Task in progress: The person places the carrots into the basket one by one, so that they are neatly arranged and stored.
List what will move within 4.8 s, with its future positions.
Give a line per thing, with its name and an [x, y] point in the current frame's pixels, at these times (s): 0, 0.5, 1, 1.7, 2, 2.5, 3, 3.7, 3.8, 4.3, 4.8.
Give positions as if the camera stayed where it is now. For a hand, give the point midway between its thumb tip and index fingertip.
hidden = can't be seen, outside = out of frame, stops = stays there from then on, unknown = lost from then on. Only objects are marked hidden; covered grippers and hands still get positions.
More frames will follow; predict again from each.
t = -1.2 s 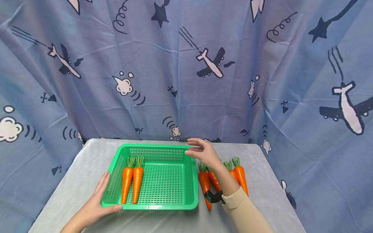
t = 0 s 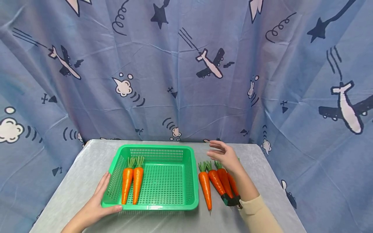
orange carrot with green top: [242, 179] [242, 179] [242, 179] [242, 179] [242, 179] [242, 179] [242, 179] [242, 178] [243, 177] [242, 171] [235, 167]
right hand: [214, 147] [222, 147] [231, 150] [243, 156] [245, 160] [245, 167] [244, 171] [246, 170] [247, 169] [247, 163] [242, 157]

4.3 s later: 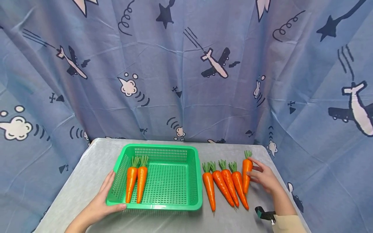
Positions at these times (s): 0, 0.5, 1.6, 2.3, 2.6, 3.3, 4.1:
orange carrot with green top: [247, 173] [239, 168] [221, 159] [213, 156] [210, 156] [201, 155] [190, 157]
right hand: [252, 165] [247, 158] [228, 151] [220, 147] [217, 147] [207, 146] [195, 148]

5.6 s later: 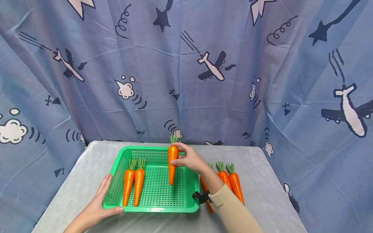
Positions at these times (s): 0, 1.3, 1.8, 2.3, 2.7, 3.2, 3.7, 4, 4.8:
orange carrot with green top: [173, 162] [161, 170] [157, 175] [153, 178] [149, 181] [148, 183] stops
right hand: [177, 153] [165, 161] [161, 166] [157, 169] [153, 172] [151, 175] [152, 178] [152, 178] [153, 171]

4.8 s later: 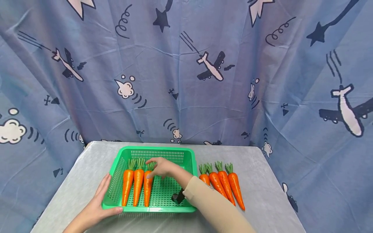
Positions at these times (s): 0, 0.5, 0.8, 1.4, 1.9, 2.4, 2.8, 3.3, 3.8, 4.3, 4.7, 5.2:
right hand: [152, 170] [154, 165] [160, 160] [172, 156] [186, 152] [196, 151] [204, 152] [212, 153] [219, 154] [228, 155] [233, 157] [236, 161]

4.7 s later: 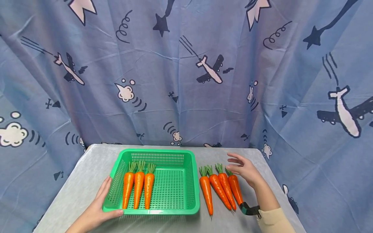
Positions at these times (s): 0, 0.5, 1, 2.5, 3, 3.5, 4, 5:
orange carrot with green top: [235, 189] [235, 189] [235, 189] [235, 188] [234, 179] [228, 173] [219, 168] [201, 163]
right hand: [233, 159] [236, 163] [237, 168] [237, 177] [238, 168] [233, 161] [226, 155] [208, 150]

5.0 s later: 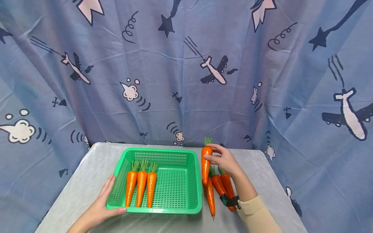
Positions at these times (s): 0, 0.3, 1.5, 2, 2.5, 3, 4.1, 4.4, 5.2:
orange carrot with green top: [206, 162] [201, 163] [179, 165] [171, 169] [166, 174] [165, 179] [164, 186] stops
right hand: [211, 151] [207, 151] [184, 153] [176, 158] [171, 163] [169, 168] [167, 177] stops

